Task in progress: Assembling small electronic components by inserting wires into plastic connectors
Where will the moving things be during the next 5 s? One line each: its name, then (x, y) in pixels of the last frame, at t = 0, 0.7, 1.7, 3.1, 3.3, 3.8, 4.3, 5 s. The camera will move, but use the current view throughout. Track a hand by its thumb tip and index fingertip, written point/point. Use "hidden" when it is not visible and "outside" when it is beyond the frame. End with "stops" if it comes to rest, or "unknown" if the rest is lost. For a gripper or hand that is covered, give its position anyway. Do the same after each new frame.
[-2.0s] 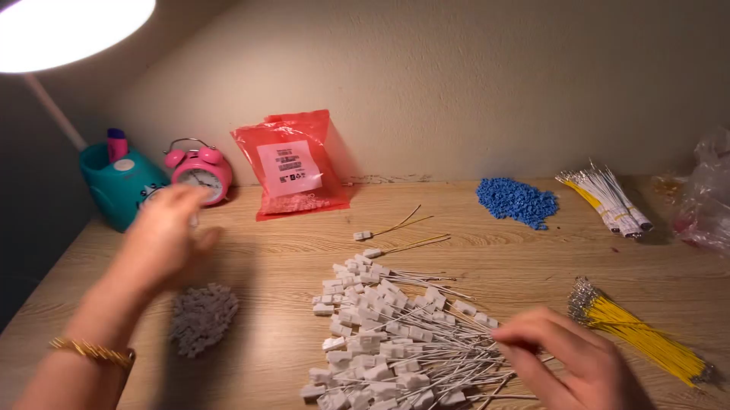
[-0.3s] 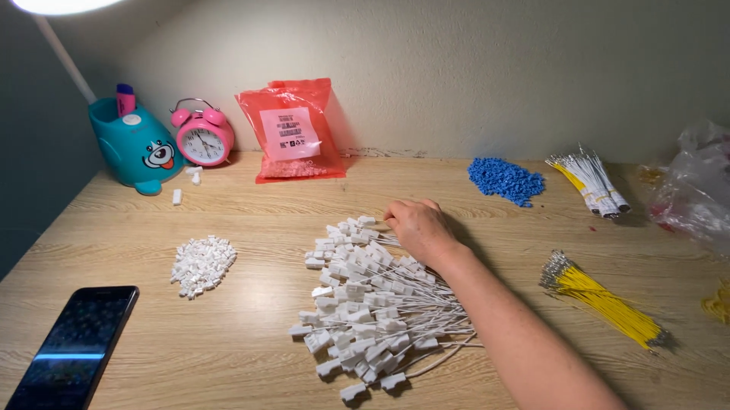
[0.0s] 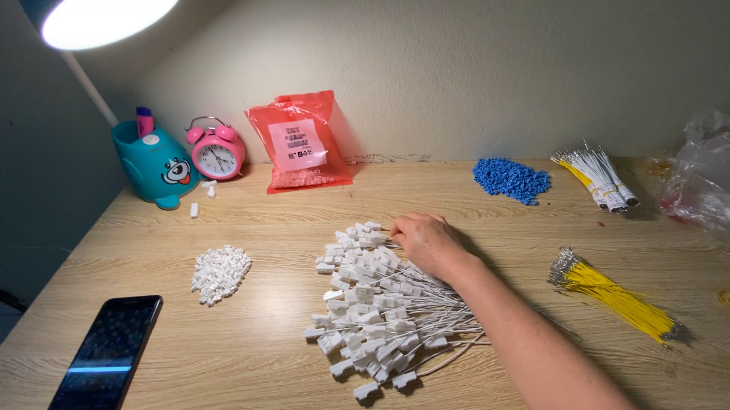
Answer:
pile of white wired connectors: (382, 307) (382, 307) (382, 307) (396, 313) (393, 321) (401, 364) (394, 347) (394, 347)
pair of yellow wires: hidden (534, 401) (534, 401) (534, 401) (534, 401) (534, 401) outside (437, 257)
right hand: (395, 235)/(400, 239) (406, 235)/(404, 237) (423, 277)/(419, 273) (413, 230)/(419, 217) (405, 231)/(407, 225) (493, 337)/(486, 331) outside (450, 268)/(439, 264)

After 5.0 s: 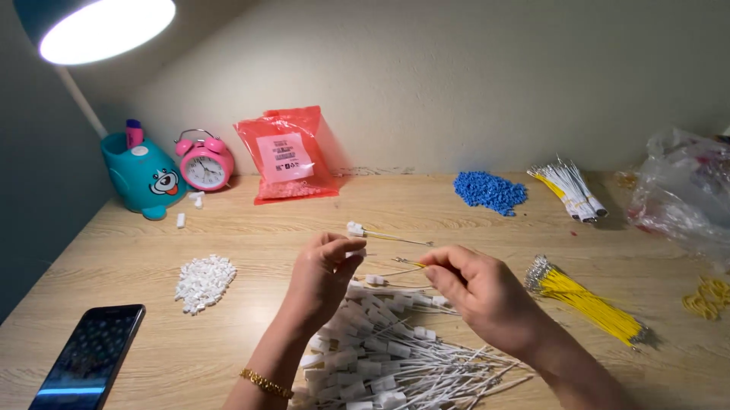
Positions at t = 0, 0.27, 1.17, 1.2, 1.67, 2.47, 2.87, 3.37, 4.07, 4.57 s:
pair of yellow wires: (420, 265) (381, 242) (375, 253) (375, 252) (373, 248) (372, 251) (373, 254) (371, 254) (374, 250) (382, 246)
left hand: (361, 255)/(365, 244) (348, 257)/(353, 246) (362, 257)/(359, 243) (362, 256)/(359, 242) (361, 252)/(362, 246) (361, 251)/(363, 244) (363, 257)/(364, 248) (363, 257)/(364, 246) (361, 257)/(363, 244) (350, 256)/(352, 236)
right hand: (431, 275)/(421, 272) (383, 245)/(383, 249) (377, 253)/(374, 252) (377, 253)/(374, 252) (374, 249)/(372, 248) (373, 248)/(371, 247) (372, 260)/(372, 254) (374, 257)/(371, 258) (376, 257)/(376, 253) (380, 247)/(377, 245)

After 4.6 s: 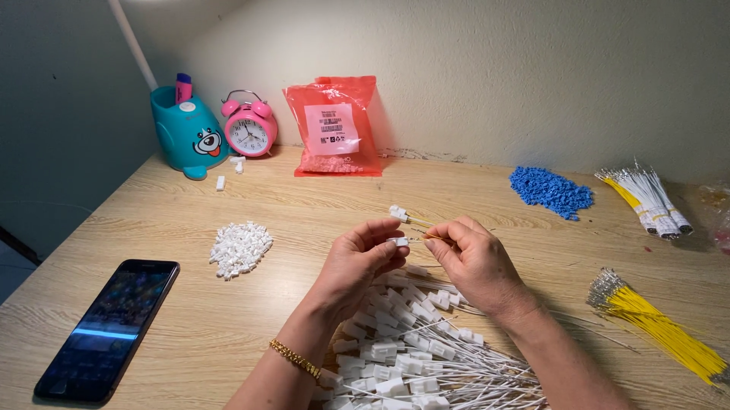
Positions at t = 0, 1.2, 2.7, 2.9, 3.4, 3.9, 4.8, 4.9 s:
white connector with white lead: (417, 271) (417, 271) (420, 241) stops
left hand: (395, 244)/(398, 223) (403, 244)/(400, 225) (398, 275)/(407, 264) (396, 270)/(408, 251) (407, 245)/(407, 228) stops
right hand: (431, 238)/(427, 235) (429, 250)/(427, 245) (429, 252)/(426, 245) (426, 254)/(423, 251) (428, 251)/(424, 248) (436, 244)/(430, 240) stops

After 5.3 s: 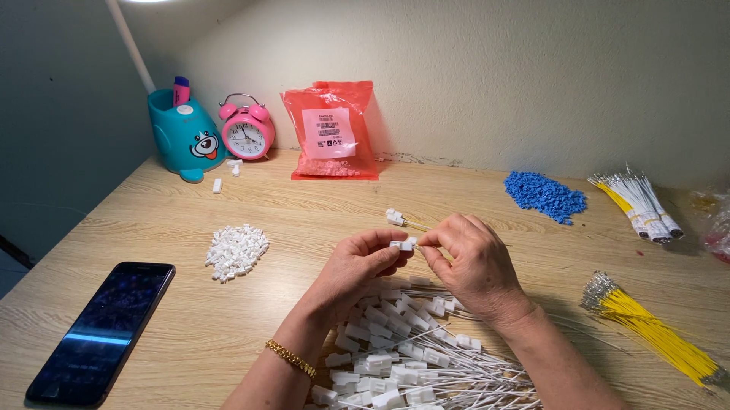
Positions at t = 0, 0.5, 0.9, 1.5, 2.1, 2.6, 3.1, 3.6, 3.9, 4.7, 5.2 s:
white connector with white lead: (400, 245) (401, 244) (401, 242) (399, 245) (393, 237) stops
white connector with white lead: hidden hidden hidden hidden (420, 281) (419, 280) (421, 269) (392, 253) (393, 257) (402, 257) (408, 251)
small bunch of yellow wires: hidden hidden hidden hidden hidden hidden hidden hidden (627, 306) (624, 258) (427, 247)
left hand: (402, 248)/(408, 234) (401, 249)/(408, 234) (401, 248)/(407, 232) (396, 249)/(403, 232) (393, 243)/(397, 224) (405, 284)/(405, 279) (416, 289)/(411, 260) (388, 261)/(389, 250) (388, 261)/(390, 254) (401, 262)/(403, 253) (410, 255)/(412, 246)
right hand: (425, 247)/(426, 248) (422, 247)/(423, 248) (423, 246)/(420, 245) (417, 245)/(419, 248) (410, 234)/(409, 237) (425, 278)/(425, 272) (431, 278)/(427, 271) (594, 285)/(593, 280) (617, 318)/(618, 299) (619, 261)/(611, 258) (430, 257)/(425, 256)

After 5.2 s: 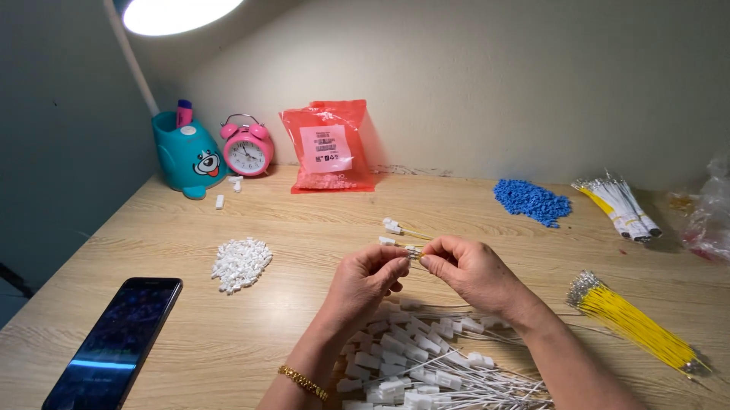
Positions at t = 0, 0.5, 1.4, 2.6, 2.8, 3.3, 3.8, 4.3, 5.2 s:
small bunch of yellow wires: (422, 253) (426, 255) (437, 251) (433, 258) (429, 258) (422, 284) (433, 265) (426, 258) (431, 249)
white connector with white lead: hidden (409, 302) (409, 302) (409, 302) (409, 302) (408, 300) (412, 270) stops
left hand: (406, 261)/(408, 253) (409, 260)/(408, 260) (393, 251)/(401, 247) (405, 257)/(409, 253) (406, 259)/(409, 253) (392, 256)/(392, 245) (405, 271)/(408, 250) (408, 264)/(408, 254) (405, 257)/(409, 254)
right hand: (426, 262)/(421, 262) (421, 265)/(417, 260) (429, 258)/(424, 259) (425, 263)/(421, 264) (421, 263)/(419, 267) (417, 290)/(413, 289) (422, 280)/(416, 273) (424, 260)/(418, 268) (428, 263)/(423, 261)

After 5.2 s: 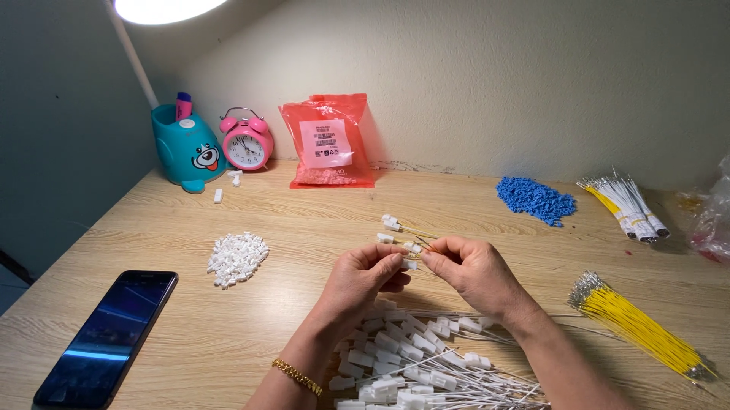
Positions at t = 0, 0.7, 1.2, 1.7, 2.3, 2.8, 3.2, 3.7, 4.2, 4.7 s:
small bunch of yellow wires: (430, 247) (432, 250) (435, 246) (433, 247) (432, 255) (428, 257) (423, 254) (469, 243) (514, 310) (516, 271)
white connector with white lead: (409, 264) (408, 266) (399, 257) (396, 256) (403, 261) (401, 261) (404, 261) (384, 260) (380, 257) (380, 256)
white connector with white lead: hidden hidden hidden hidden hidden hidden hidden (490, 324) (490, 320) (489, 281)
left hand: (403, 255)/(407, 252) (404, 255)/(406, 256) (394, 249)/(398, 247) (387, 249)/(391, 245) (396, 254)/(399, 248) (395, 253)/(397, 248) (398, 253)/(398, 248) (381, 255)/(382, 246) (377, 260)/(382, 245) (381, 275)/(390, 269)
right hand: (426, 262)/(422, 260) (421, 262)/(417, 256) (429, 258)/(427, 260) (431, 260)/(429, 265) (426, 264)/(428, 270) (420, 262)/(422, 267) (420, 261)/(417, 266) (469, 246)/(461, 249) (500, 331)/(499, 314) (502, 287)/(496, 282)

